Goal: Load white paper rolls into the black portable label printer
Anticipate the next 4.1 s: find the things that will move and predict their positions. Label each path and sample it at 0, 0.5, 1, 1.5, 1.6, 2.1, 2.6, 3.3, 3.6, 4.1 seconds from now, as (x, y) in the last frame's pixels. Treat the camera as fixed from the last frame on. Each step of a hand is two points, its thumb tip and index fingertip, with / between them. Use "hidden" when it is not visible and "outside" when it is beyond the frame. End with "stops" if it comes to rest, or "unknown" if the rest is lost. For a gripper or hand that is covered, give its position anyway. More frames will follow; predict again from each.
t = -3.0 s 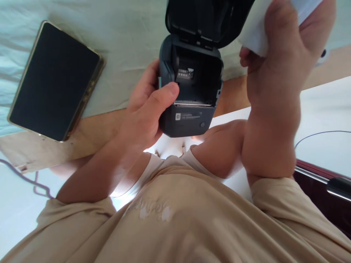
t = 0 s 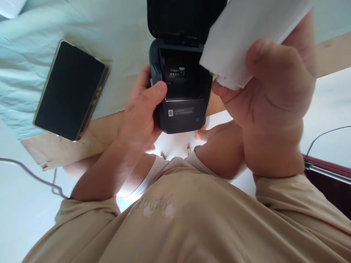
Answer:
white paper roll with narrow core: (255, 40) (263, 35) (200, 59) (189, 73) (189, 74) (186, 84) (184, 71) (186, 72) (184, 70) (184, 86)
left hand: (166, 76)/(171, 66) (169, 75)/(171, 65) (171, 77)/(169, 68) (173, 79)/(169, 64) (173, 80)/(170, 66) (171, 76)/(169, 66) (177, 82)/(170, 67) (178, 88)/(170, 65) (186, 86)/(170, 69) (179, 77)/(171, 69)
right hand: (252, 44)/outside (231, 53)/(213, 18) (203, 85)/(191, 40) (202, 70)/(173, 51) (200, 72)/(172, 51) (198, 85)/(180, 66) (218, 88)/(199, 81) (192, 87)/(184, 76) (195, 78)/(182, 76) (189, 97)/(189, 102)

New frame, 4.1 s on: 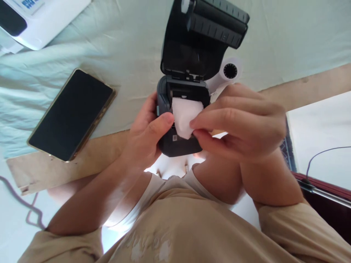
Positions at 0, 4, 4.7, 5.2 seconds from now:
black portable label printer: (183, 113) (189, 115) (187, 114) (194, 118)
white paper roll with narrow core: (186, 111) (188, 145) (189, 113) (190, 117)
right hand: (193, 122)/(193, 128) (197, 130)/(189, 87) unknown

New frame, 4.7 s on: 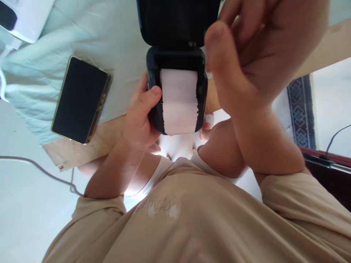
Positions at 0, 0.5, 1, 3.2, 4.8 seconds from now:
black portable label printer: (177, 89) (183, 92) (179, 91) (177, 89) (180, 89)
white paper roll with narrow core: (179, 88) (186, 94) hidden hidden (252, 17)
white paper roll with wide black core: (225, 36) (225, 36) (225, 36) hidden (237, 74)
left hand: (162, 74)/(168, 74) (177, 82)/(175, 71) (168, 81)/(168, 71) (169, 83)/(168, 66) (168, 81)/(169, 71)

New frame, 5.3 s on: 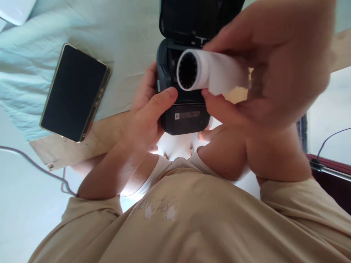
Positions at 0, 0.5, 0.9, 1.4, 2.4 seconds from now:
white paper roll with wide black core: (219, 73) (196, 72) (191, 74) (191, 75) (193, 93)
left hand: (180, 77)/(176, 65) (179, 80)/(175, 63) (177, 82)/(174, 52) (172, 77)/(170, 58) (173, 79)/(178, 77)

